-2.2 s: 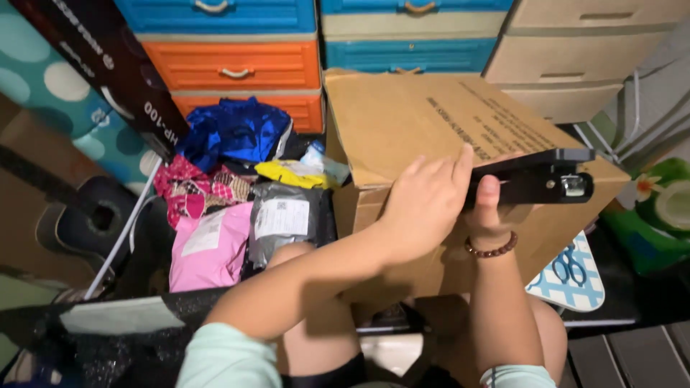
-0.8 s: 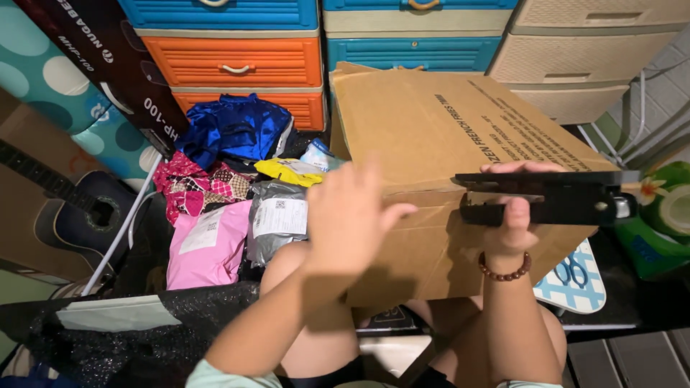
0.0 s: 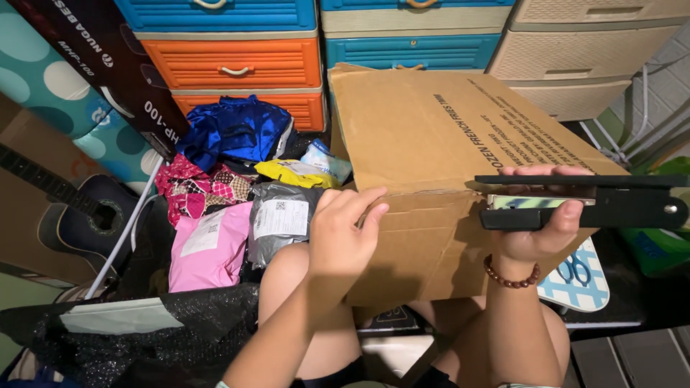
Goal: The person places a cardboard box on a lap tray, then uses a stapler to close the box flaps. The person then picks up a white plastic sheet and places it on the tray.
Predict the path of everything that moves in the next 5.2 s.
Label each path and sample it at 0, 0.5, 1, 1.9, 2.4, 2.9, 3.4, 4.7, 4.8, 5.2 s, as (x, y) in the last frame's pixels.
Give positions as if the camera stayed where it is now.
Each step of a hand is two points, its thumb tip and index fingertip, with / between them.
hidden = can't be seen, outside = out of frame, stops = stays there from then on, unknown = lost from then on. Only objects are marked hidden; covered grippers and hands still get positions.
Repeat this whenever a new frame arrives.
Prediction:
brown cardboard box: (453, 181) (459, 183) (457, 191) (459, 195) (462, 188) (456, 186) stops
black stapler: (582, 202) (588, 213) (644, 269) hidden hidden hidden hidden hidden hidden hidden
left hand: (385, 209)/(383, 193) (399, 211)/(359, 161) (375, 228)/(376, 196) (374, 231)/(366, 198) (375, 229)/(368, 198) (367, 233)/(366, 201) (363, 234)/(368, 215) (369, 226)/(366, 217) (370, 222)/(360, 212) (376, 223)/(369, 198)
right hand: (574, 206)/(556, 172) (587, 222)/(563, 185) (633, 258)/(662, 257) (541, 243)/(551, 230) (427, 233)/(434, 185) (413, 229)/(411, 196) (416, 230)/(419, 190) (420, 223)/(423, 203) stops

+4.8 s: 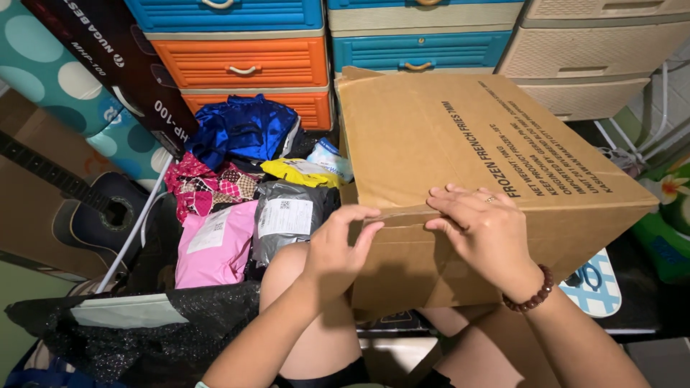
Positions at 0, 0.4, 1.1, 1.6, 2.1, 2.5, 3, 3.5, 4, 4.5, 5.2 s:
black stapler: hidden hidden hidden hidden hidden hidden hidden hidden (672, 277) (475, 223) (452, 220)
left hand: (378, 222)/(367, 212) (383, 224)/(376, 198) (380, 228)/(383, 204) (390, 228)/(388, 198) (392, 228)/(390, 209) (390, 222)/(387, 215) (381, 216)/(375, 206) (381, 217)/(376, 210) (391, 216)/(386, 209) (397, 214)/(392, 209) (398, 216)/(388, 205)
right hand: (429, 223)/(434, 204) (429, 222)/(436, 201) (431, 223)/(436, 200) (431, 221)/(436, 203) (430, 223)/(436, 205) (567, 203)/(572, 183) (524, 241)/(531, 220) (555, 241)/(560, 234) outside (465, 222)/(488, 181) (440, 212)/(466, 185)

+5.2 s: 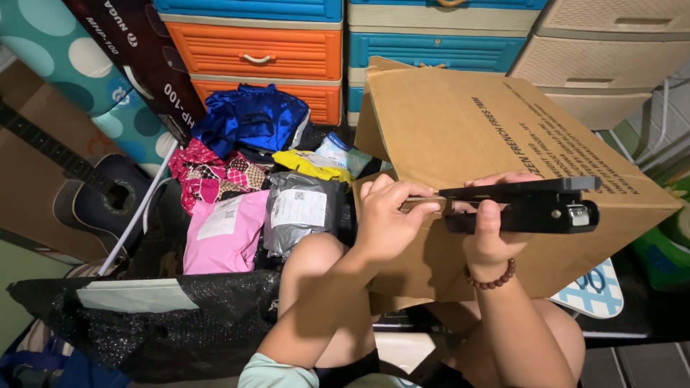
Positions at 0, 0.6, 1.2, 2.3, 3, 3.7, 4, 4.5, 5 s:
brown cardboard box: (496, 183) (494, 185) (496, 187) (511, 184) (508, 172) (494, 172) (475, 172) (464, 175) (468, 183)
black stapler: (521, 206) (578, 220) (680, 346) (568, 272) (551, 261) (581, 250) stops
left hand: (436, 207)/(427, 196) (434, 211)/(425, 200) (431, 226)/(414, 182) (531, 174)/(561, 154) (374, 226)/(415, 224) (440, 227)/(435, 163) (439, 226)/(455, 204) (398, 159)/(352, 115) (375, 161)/(372, 126)
right hand: (485, 204)/(511, 179) (581, 221)/(576, 177) outside (545, 287)/(567, 260) (532, 276)/(553, 247) (472, 200)/(480, 171) (613, 156)/(615, 153) (555, 169)/(564, 166) (553, 165)/(562, 166)

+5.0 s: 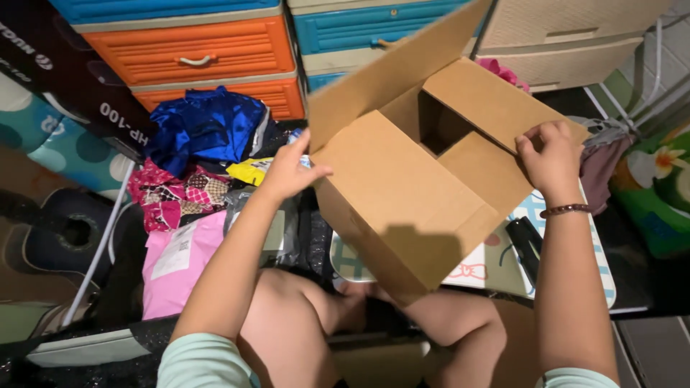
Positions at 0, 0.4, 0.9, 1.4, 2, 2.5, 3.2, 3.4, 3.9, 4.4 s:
brown cardboard box: (431, 172) (440, 177) (434, 174) (435, 174) (435, 176) (435, 176) (428, 169) (427, 158) (435, 140) (429, 133)
left hand: (328, 165)/(320, 126) (355, 195)/(350, 167) (371, 198)/(375, 169) (371, 197)/(376, 168) (370, 198)/(375, 168) (370, 198)/(375, 169) (369, 203)/(371, 168) (385, 231)/(402, 196) (321, 147)/(320, 125) (303, 143)/(301, 128)
right hand: (519, 140)/(529, 140) (528, 136)/(531, 134) (526, 136)/(523, 133) (527, 138)/(524, 134) (527, 139)/(524, 134) (528, 139)/(524, 134) (510, 158)/(543, 113) (544, 120)/(558, 114) (641, 79)/(643, 85) (591, 164)/(579, 164)

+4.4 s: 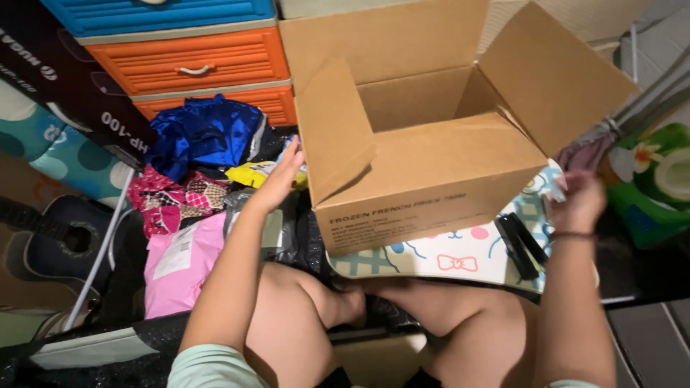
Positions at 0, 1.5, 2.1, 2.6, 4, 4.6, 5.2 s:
brown cardboard box: (426, 140) (448, 148) (373, 181) stops
black bubble wrap packaging: (119, 373) (119, 373) outside outside outside outside outside
left hand: (300, 153)/(298, 137) (314, 166)/(323, 159) (153, 356)/(152, 349) (244, 340)/(237, 326) (19, 387)/outside outside outside
right hand: (586, 170)/(574, 170) (480, 199)/(464, 189) (320, 321)/(309, 313) (221, 333)/(204, 315) (195, 323)/(196, 317) (226, 358)/(227, 356) (232, 321)/(234, 318)

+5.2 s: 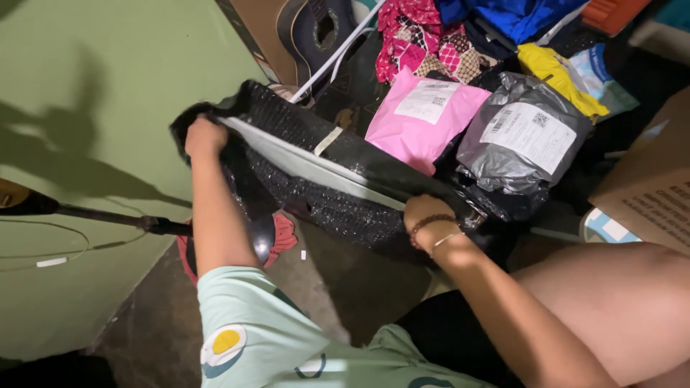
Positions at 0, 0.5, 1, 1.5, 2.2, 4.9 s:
pale marble-patterned plastic sheet: (313, 164) (313, 164) (313, 164) (336, 186) (326, 159) outside
black bubble wrap packaging: (323, 210) (324, 211) (334, 211) (323, 219) (327, 214) (353, 206)
left hand: (220, 124)/(210, 120) (226, 133)/(222, 129) (195, 138)/(191, 135) (206, 126)/(200, 123) (241, 131)/(207, 104) (465, 170)/(456, 145)
right hand: (418, 221)/(417, 218) (431, 233)/(434, 231) (469, 188)/(468, 192) (468, 221)/(471, 218) (431, 187)/(437, 187) unknown

